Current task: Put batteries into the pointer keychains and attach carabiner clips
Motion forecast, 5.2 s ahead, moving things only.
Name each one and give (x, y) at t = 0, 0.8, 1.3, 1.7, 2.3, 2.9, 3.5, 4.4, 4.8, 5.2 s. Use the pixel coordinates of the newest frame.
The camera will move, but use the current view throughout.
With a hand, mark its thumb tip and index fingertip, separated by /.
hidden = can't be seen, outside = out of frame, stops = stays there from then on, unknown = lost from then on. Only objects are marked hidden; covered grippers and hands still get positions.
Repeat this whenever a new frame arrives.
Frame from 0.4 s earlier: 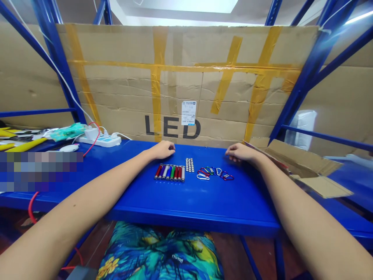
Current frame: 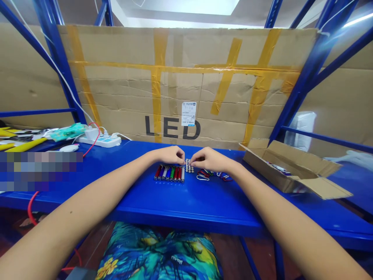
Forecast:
silver pointer keychain: (183, 174) (187, 179) (190, 179) (202, 156) (194, 154) (196, 154) (196, 154) (200, 153) (199, 152) (199, 147)
button cell battery: hidden hidden hidden hidden hidden hidden hidden hidden (181, 154) (193, 144)
left hand: (183, 164)/(182, 165) (183, 164)/(181, 164) (180, 155)/(183, 156) (181, 157)/(187, 160) (183, 159)/(189, 161) (181, 156)/(187, 159) (185, 159)/(190, 163) (183, 155)/(185, 155) (180, 158)/(181, 159) (191, 146)/(193, 146)
right hand: (193, 165)/(189, 168) (189, 181)/(183, 185) (194, 188)/(195, 184) (205, 156)/(203, 158) (195, 155)/(194, 157) (199, 156)/(196, 157) (197, 157)/(198, 159) (205, 156)/(200, 158) (202, 155)/(197, 156) (197, 150)/(195, 151)

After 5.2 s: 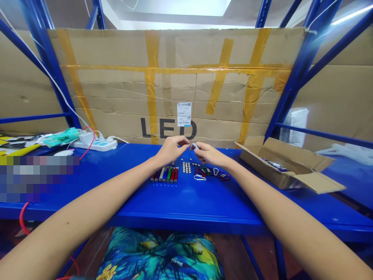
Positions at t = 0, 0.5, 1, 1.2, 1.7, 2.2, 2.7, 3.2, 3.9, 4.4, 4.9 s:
button cell battery: (182, 159) (182, 159) (182, 159) (182, 159) (182, 158) (192, 150) hidden hidden hidden hidden hidden
left hand: (188, 146)/(190, 147) (189, 147)/(192, 147) (184, 148)/(189, 149) (179, 156)/(184, 156) (181, 157)/(183, 159) (191, 150)/(193, 152) (188, 151)/(192, 152) (186, 159)/(190, 160) (189, 149)/(195, 148) (171, 162)/(173, 164) (188, 151)/(189, 150)
right hand: (194, 150)/(192, 151) (192, 153)/(194, 155) (196, 156)/(193, 155) (196, 157)/(192, 158) (196, 158)/(190, 159) (195, 158)/(193, 160) (199, 157)/(193, 158) (200, 157)/(194, 159) (196, 156)/(193, 157) (196, 156)/(191, 157) (195, 152)/(193, 152)

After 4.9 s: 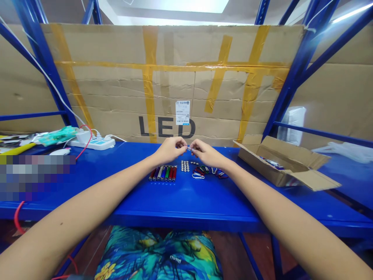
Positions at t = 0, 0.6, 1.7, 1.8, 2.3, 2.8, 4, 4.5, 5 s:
silver pointer keychain: (191, 148) (192, 148) (194, 147) (194, 147) (195, 150) (204, 140) (197, 157) (194, 153) (185, 144)
silver carabiner clip: (198, 176) (198, 176) (198, 176) (198, 176) (198, 176) (198, 176) (192, 146) stops
silver end cap with ring: (187, 147) (188, 148) (190, 147) (190, 147) (192, 150) (202, 139) (192, 153) (190, 148) (189, 143)
left hand: (187, 149)/(187, 149) (190, 147)/(189, 150) (191, 148)/(190, 150) (191, 148)/(190, 150) (193, 151)/(192, 153) (194, 163)/(193, 164) (189, 146)/(187, 149) (197, 146)/(195, 150) (187, 144)/(191, 142)
right hand: (193, 151)/(191, 150) (194, 149)/(193, 149) (192, 150)/(192, 150) (192, 149)/(193, 151) (195, 150)/(195, 155) (202, 139)/(205, 145) (189, 149)/(190, 152) (191, 144)/(188, 150) (194, 143)/(192, 146)

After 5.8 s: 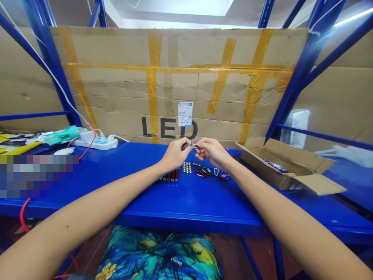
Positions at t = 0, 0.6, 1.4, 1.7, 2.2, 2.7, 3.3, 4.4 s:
silver carabiner clip: (197, 146) (198, 146) (198, 146) (204, 143) hidden hidden hidden hidden
left hand: (192, 146)/(191, 149) (193, 148)/(192, 151) (193, 150)/(193, 149) (188, 145)/(187, 144) (196, 149)/(195, 148) (171, 122)/(189, 133) (174, 124)/(192, 137) (175, 124)/(192, 137)
right hand: (195, 144)/(200, 146) (197, 148)/(200, 149) (199, 147)/(198, 149) (206, 141)/(206, 144) (197, 148)/(198, 154) (195, 148)/(197, 153) stops

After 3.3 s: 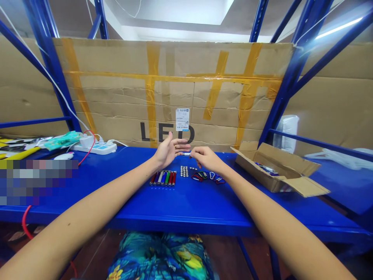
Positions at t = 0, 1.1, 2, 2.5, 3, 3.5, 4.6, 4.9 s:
left hand: (172, 130)/(188, 142) (172, 130)/(189, 143) (172, 130)/(188, 142) (172, 131)/(187, 143) (174, 131)/(188, 143) (174, 131)/(189, 143) (186, 157)/(187, 156) (182, 156)/(183, 157)

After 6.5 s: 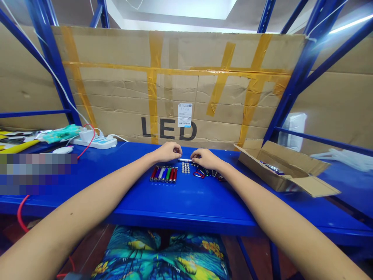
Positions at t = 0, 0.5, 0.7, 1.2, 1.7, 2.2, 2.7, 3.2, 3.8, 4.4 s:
red pointer keychain: (175, 174) (175, 174) (175, 175) (176, 178) (190, 182) (201, 162) (201, 162) (202, 158) (203, 156) (200, 155)
left hand: (179, 156)/(181, 156) (175, 167)/(176, 169) (176, 167)/(176, 169) (175, 157)/(175, 159) (180, 160)/(181, 162) (184, 170)/(188, 172) (186, 172)/(189, 175) (193, 163)/(196, 167) (194, 164)/(195, 168) (190, 147)/(192, 148)
right hand: (194, 160)/(190, 160) (182, 170)/(176, 173) (182, 174)/(175, 176) (180, 176)/(176, 178) (198, 189)/(194, 184) (206, 170)/(202, 163) (204, 169)/(200, 161) (205, 166)/(202, 158) (207, 162)/(201, 157) (201, 157)/(199, 155)

